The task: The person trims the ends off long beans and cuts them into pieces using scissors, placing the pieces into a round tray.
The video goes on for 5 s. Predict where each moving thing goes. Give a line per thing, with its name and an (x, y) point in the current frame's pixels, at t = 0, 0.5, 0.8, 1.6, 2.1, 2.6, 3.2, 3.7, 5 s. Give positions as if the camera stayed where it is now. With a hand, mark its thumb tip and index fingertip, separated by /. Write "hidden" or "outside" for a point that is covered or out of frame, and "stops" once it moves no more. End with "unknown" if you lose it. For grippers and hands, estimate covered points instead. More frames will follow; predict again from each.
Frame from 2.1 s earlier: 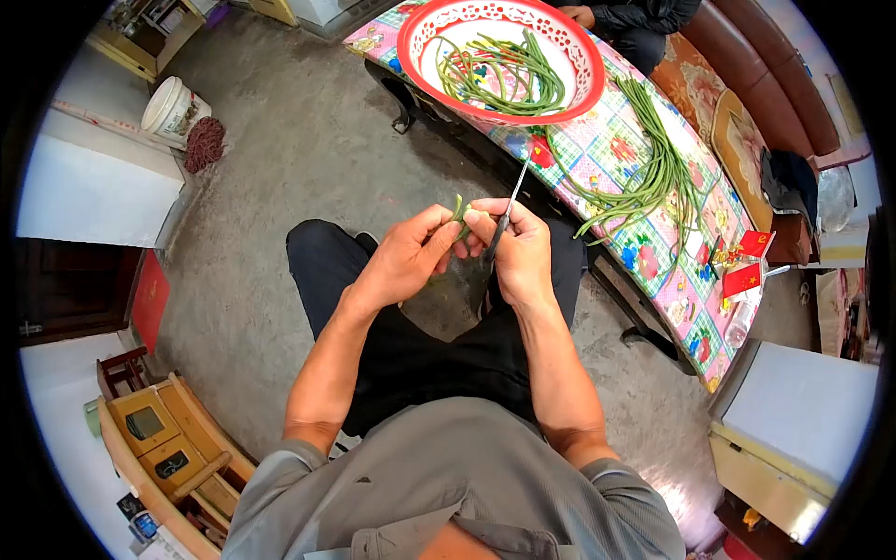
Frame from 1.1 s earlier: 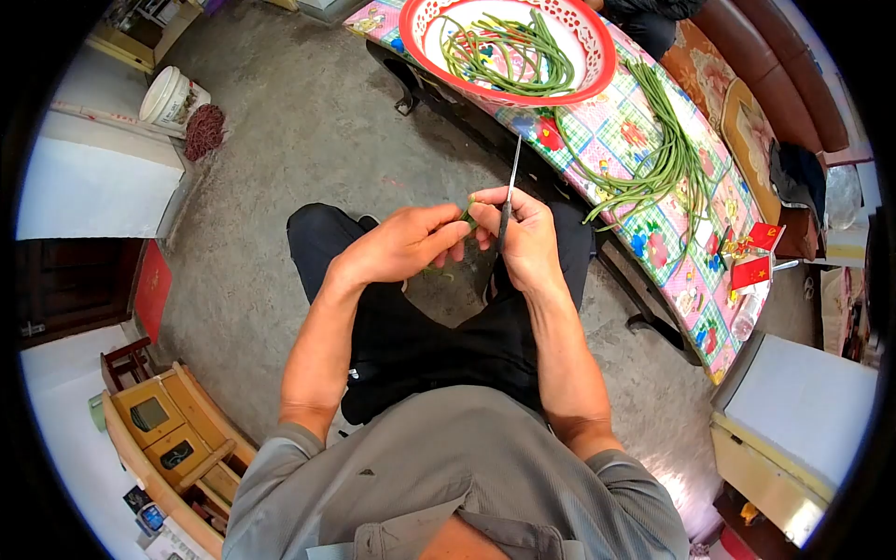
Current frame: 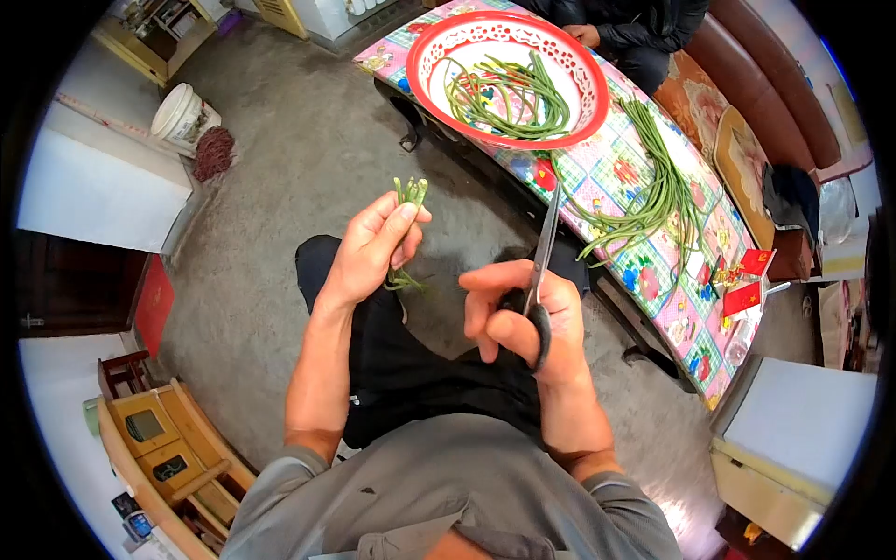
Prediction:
black-handled scissors: (536, 291) (645, 279) (721, 216) (512, 181) (495, 179) (478, 211) (477, 226) (478, 227) (470, 245)
small bunch of long beans: (405, 224) (385, 196) (402, 191) (433, 188) (437, 189) (430, 179) (440, 184) (448, 189) (440, 214)
left hand: (410, 207)/(424, 219) (382, 178)/(413, 191) (399, 165)/(436, 179) (437, 182)/(457, 196) (444, 178)/(454, 195) (439, 167)/(450, 178) (445, 183)/(446, 193) (447, 192)/(456, 206) (442, 208)/(446, 234)
right hand: (487, 327)/(469, 277) (686, 357)/(614, 333) (777, 269)/(754, 250) (468, 172)/(468, 161) (463, 179)/(468, 172) (457, 237)/(477, 200) (459, 254)/(466, 217) (457, 252)/(467, 226) (453, 268)/(456, 256)

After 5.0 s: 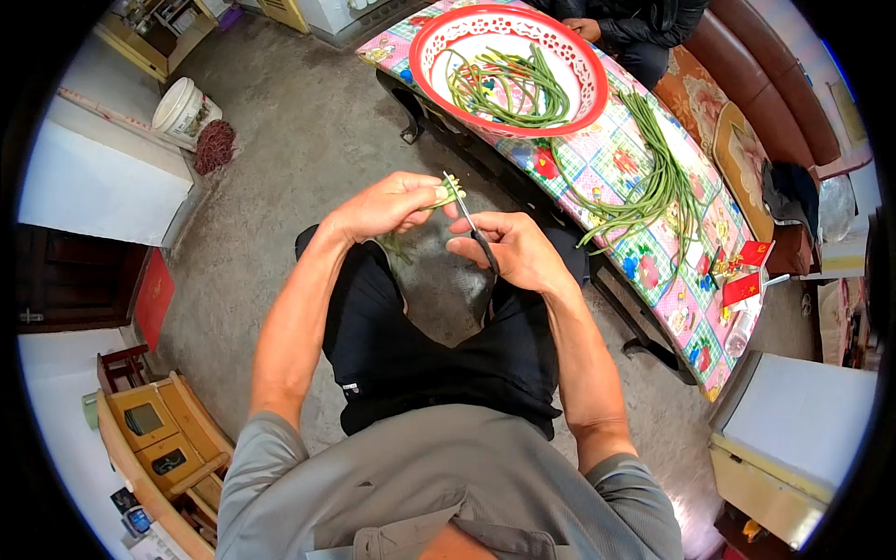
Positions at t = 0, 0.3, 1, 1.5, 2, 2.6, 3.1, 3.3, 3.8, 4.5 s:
black-handled scissors: (472, 227) (473, 228) (476, 217) (459, 219) (491, 200) (570, 47) (603, 73) (622, 118) (677, 206) (664, 145)
small bunch of long beans: (442, 196) (441, 199) (407, 202) (417, 169) (465, 190) (526, 81) (553, 105) stops
left hand: (445, 190)/(448, 216) (444, 192)/(448, 217) (436, 168)/(450, 184) (381, 82)/(400, 89) (431, 187)/(480, 205) (473, 69)/(484, 55) (492, 123)/(488, 116) (513, 123)/(506, 115) (627, 186)/(626, 180) (659, 138)/(646, 144)
right hand: (455, 250)/(457, 239) (456, 252)/(458, 244) (453, 233)/(454, 216) (425, 221)/(427, 203) (461, 193)/(456, 186) (544, 48)/(541, 53) (589, 79)/(594, 79) (598, 110)/(608, 104) (665, 189)/(670, 188) (655, 146)/(657, 152)

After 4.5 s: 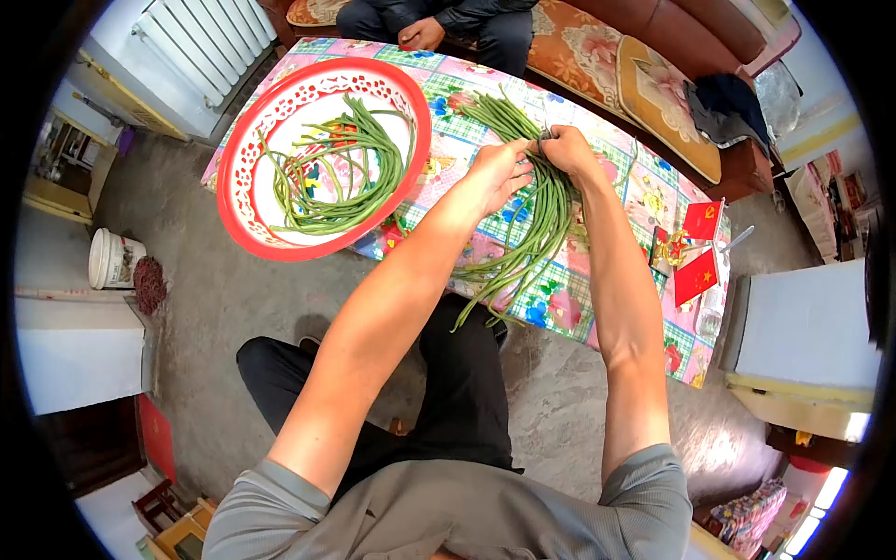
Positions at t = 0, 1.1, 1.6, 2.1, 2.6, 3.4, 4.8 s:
black-handled scissors: (545, 137) (643, 123) (748, 128) (614, 285) (258, 388) (247, 389) (301, 355)
large bunch of long beans: (556, 189) (620, 180) (693, 181) (492, 383) (226, 382) (236, 374) (278, 374)
left hand: (527, 140)/(519, 148) (563, 215)/(565, 190) (555, 219)/(559, 190) (192, 344)/(328, 96) (190, 346)/(223, 325) (255, 367)/(251, 356) (277, 382)/(295, 369)
right hand: (531, 145)/(540, 148) (618, 114)/(621, 109) (722, 97)/(711, 89) (407, 188)/(383, 119) (232, 392)/(233, 374) (231, 400)/(226, 372) (275, 359)/(281, 351)

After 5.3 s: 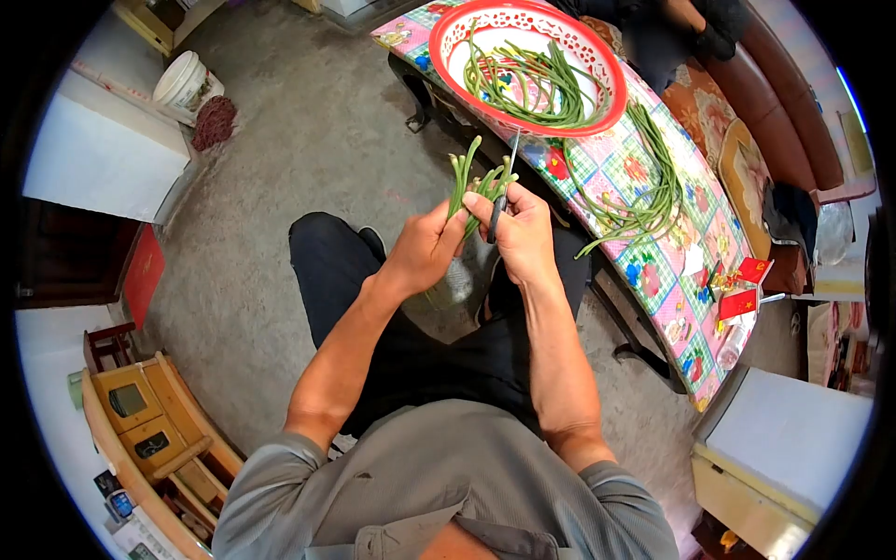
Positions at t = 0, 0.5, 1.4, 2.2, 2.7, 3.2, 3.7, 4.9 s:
black-handled scissors: (503, 195) (513, 201) (510, 207) (517, 219) (510, 218) (528, 209) (529, 211) (510, 218)
large bunch of long beans: (469, 200) (473, 217) (478, 215) (468, 213) stops
left hand: (461, 214)/(473, 214) (456, 228)/(464, 244) (472, 221)/(486, 226) (472, 222)/(485, 220) (462, 215)/(474, 219) (463, 220)/(473, 229) (471, 224)/(479, 231) (470, 218)/(480, 226)
right hand: (470, 195)/(474, 195) (488, 188)/(492, 194) (482, 201)/(484, 201) (492, 207)/(490, 203) (483, 214)/(480, 208) (504, 200)/(500, 190) (504, 201)/(500, 200) (484, 211)/(487, 216)

